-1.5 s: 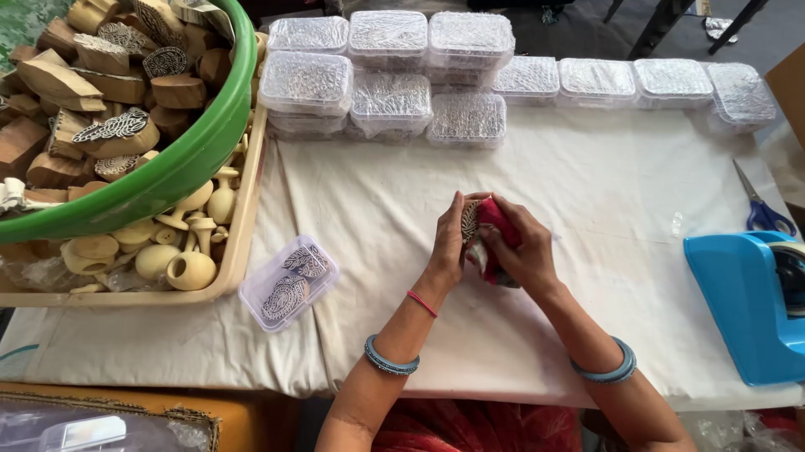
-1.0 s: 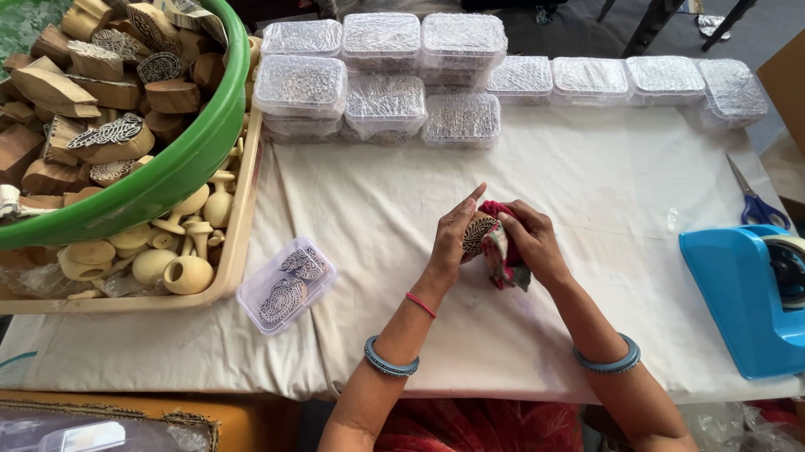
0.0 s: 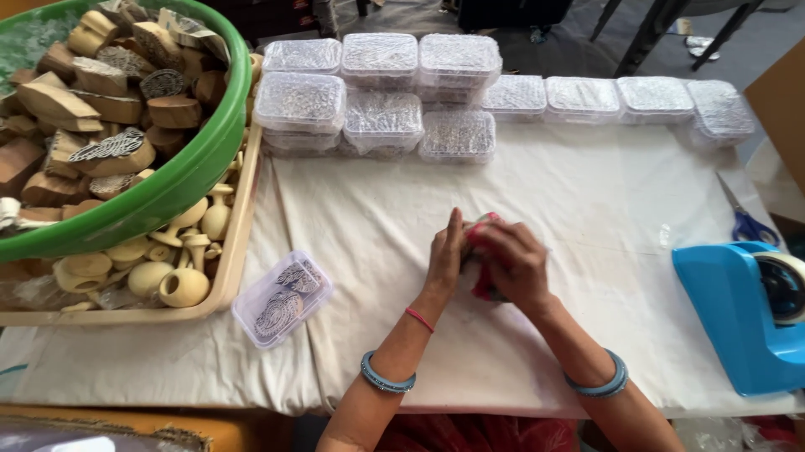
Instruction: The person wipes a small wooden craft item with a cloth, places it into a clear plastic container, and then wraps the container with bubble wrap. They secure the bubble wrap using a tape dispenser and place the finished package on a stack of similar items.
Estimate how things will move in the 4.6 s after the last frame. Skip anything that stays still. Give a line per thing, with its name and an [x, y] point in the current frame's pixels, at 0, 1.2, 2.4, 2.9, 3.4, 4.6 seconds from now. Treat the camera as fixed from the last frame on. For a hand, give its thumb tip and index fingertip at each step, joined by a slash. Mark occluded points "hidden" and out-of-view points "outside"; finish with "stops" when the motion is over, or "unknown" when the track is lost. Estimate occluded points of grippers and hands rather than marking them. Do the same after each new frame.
carved wooden printing block: [468, 245] [456, 240] [456, 229] [453, 232] [464, 249] [454, 232]
red and green knitted cloth: [488, 257] [472, 258] [471, 262] [484, 267] [500, 264] [478, 266]
left hand: [451, 209]/[479, 237] [442, 212]/[470, 218] [439, 208]/[472, 214] [434, 209]/[467, 213] [465, 219]/[468, 196] [436, 206]/[461, 212]
right hand: [482, 253]/[472, 235] [477, 250]/[465, 229] [470, 274]/[453, 254] [480, 272]/[461, 256] [489, 236]/[480, 222] [482, 242]/[481, 222]

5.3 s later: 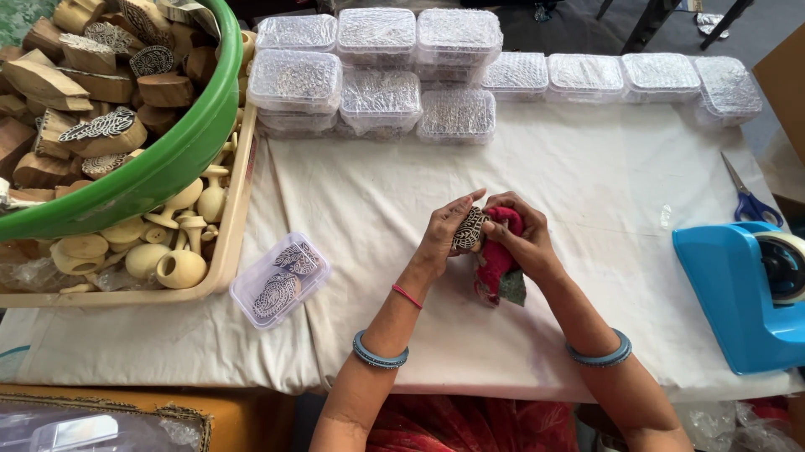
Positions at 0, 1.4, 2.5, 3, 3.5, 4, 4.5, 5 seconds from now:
carved wooden printing block: [468, 230] [466, 200] [481, 205] [458, 206] [457, 216] [457, 213] [475, 210] [467, 207]
red and green knitted cloth: [499, 254] [483, 233] [497, 238] [506, 235] [476, 227] [493, 233] [502, 232] [496, 232]
left hand: [468, 198]/[485, 190] [463, 202]/[457, 181] [479, 215]/[459, 180] [460, 198]/[445, 171] [440, 192]/[457, 180] [458, 195]/[457, 194] [488, 218]/[474, 199] [481, 214]/[464, 191]
right hand: [487, 225]/[485, 210] [492, 225]/[487, 188] [481, 217]/[500, 188] [504, 205]/[508, 196] [479, 246]/[457, 230] [497, 239]/[479, 227] [505, 211]/[496, 188] [494, 216]/[498, 191]

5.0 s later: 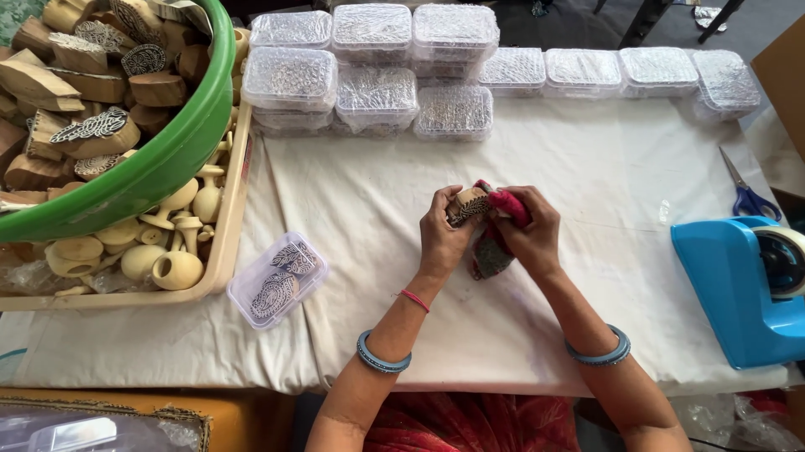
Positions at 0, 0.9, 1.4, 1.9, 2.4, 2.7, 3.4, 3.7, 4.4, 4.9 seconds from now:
carved wooden printing block: [468, 206] [470, 202] [478, 202] [473, 200] [470, 218] [460, 214] [472, 227] [481, 205] [471, 209] [472, 207]
left hand: [482, 213]/[464, 190] [482, 211]/[460, 183] [491, 220]/[478, 178] [478, 203]/[469, 182] [456, 191]/[479, 201] [451, 192]/[472, 202] [460, 192]/[480, 212] [461, 193]/[480, 214] [462, 191]/[480, 200] [471, 195]/[479, 197]
right hand: [495, 215]/[499, 190] [514, 217]/[498, 201] [494, 203]/[504, 184] [512, 211]/[503, 184] [504, 221]/[500, 197] [482, 237]/[471, 221] [509, 207]/[508, 183] [491, 208]/[495, 192] [499, 216]/[492, 200] [501, 220]/[492, 203]

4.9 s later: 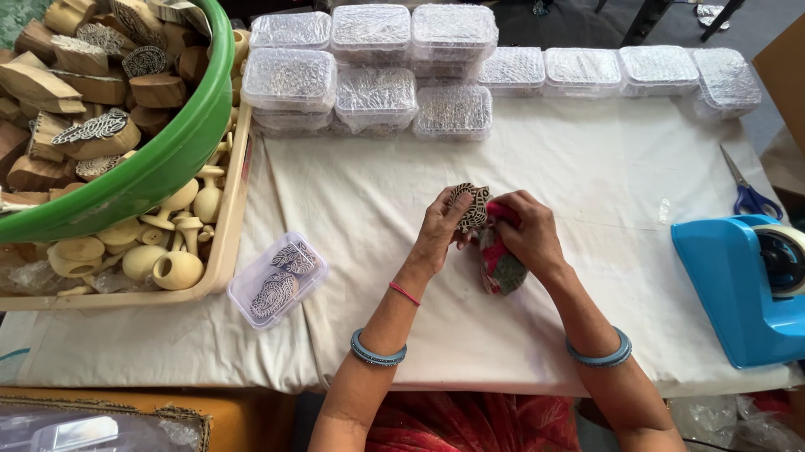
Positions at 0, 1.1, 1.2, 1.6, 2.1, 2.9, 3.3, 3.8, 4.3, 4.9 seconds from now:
carved wooden printing block: [469, 207] [472, 213] [456, 211] [464, 208] [466, 202] [464, 204] [465, 203] [466, 202] [450, 192] [457, 191]
red and green knitted cloth: [501, 247] [495, 221] [470, 211] [490, 230] [477, 231] [491, 246] [489, 247] [480, 236] [501, 232] [488, 241]
left hand: [469, 196]/[476, 197] [484, 226]/[469, 186] [478, 223]/[463, 189] [481, 229]/[467, 181] [476, 229]/[470, 184] [481, 219]/[465, 179] [476, 218]/[466, 179] [475, 226]/[469, 183] [468, 204]/[450, 176] [444, 191]/[457, 182]
right hand: [498, 220]/[489, 204] [499, 207]/[507, 179] [479, 237]/[468, 205] [491, 218]/[477, 194] [481, 222]/[462, 207] [485, 216]/[476, 205] [484, 221]/[475, 207] [470, 231]/[456, 215] [504, 211]/[498, 187] [489, 221]/[478, 196]

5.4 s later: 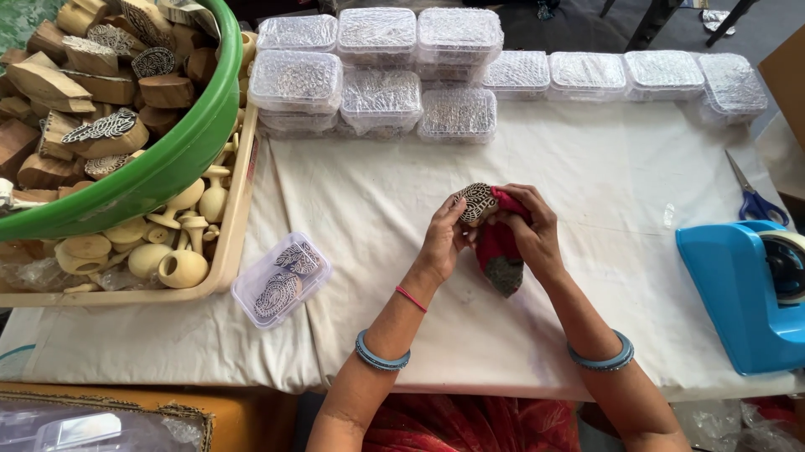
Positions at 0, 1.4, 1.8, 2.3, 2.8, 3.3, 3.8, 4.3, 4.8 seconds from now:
carved wooden printing block: [474, 205] [465, 190] [470, 193] [508, 225] [532, 225] [587, 207] [603, 208] [622, 202] [604, 213]
red and green knitted cloth: [501, 245] [488, 254] [495, 263] [613, 270] [661, 269] stops
clear plastic container with carved blocks: [282, 280] [282, 280] [282, 280] [282, 280] [282, 280] [282, 280] [282, 280] [283, 284] [300, 273]
left hand: [460, 198]/[475, 197] [461, 203]/[455, 185] [466, 205]/[460, 183] [497, 228]/[500, 208] [503, 225]/[506, 209] [506, 229]/[505, 219] [423, 278]/[413, 250] [295, 317]/[230, 285] [318, 303]/[260, 264]
right hand: [506, 212]/[500, 186] [488, 228]/[484, 204] [497, 226]/[493, 211] [612, 245]/[640, 208] [520, 252]/[532, 195] [572, 230]/[590, 186] [587, 227]/[617, 189] [608, 220]/[639, 193] [597, 233]/[614, 192]

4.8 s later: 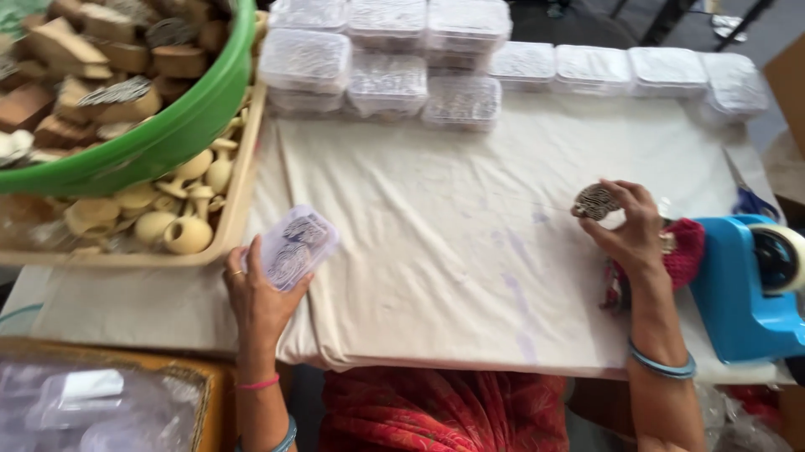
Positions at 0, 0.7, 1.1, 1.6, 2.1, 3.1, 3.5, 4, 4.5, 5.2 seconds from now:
carved wooden printing block: [595, 202] [619, 214] [627, 239] [690, 309] [678, 306] [684, 310] stops
clear plastic container with carved blocks: [294, 249] [301, 240] [320, 232] [332, 234] [353, 232] [457, 223] [484, 228] [480, 228] [497, 232] [487, 224]
piece of bubble wrap: hidden hidden hidden hidden hidden [763, 402] [763, 402] [760, 415] [708, 315] [496, 196]
left hand: [311, 279]/[255, 237] [318, 266]/[266, 227] [335, 261]/[289, 219] [343, 261]/[302, 219] [365, 261]/[323, 215] [457, 255]/[443, 196] [481, 260]/[475, 200] [477, 261]/[472, 200] [491, 257]/[478, 206] [451, 193]/[454, 165]
right hand: [587, 221]/[605, 181] [606, 232]/[616, 187] [614, 263]/[633, 216] [674, 331]/[697, 287] [670, 326]/[687, 284] outside/[547, 427] [706, 428]/[737, 425] [741, 440]/[759, 434] [668, 307]/[663, 286] [551, 199]/[540, 178]

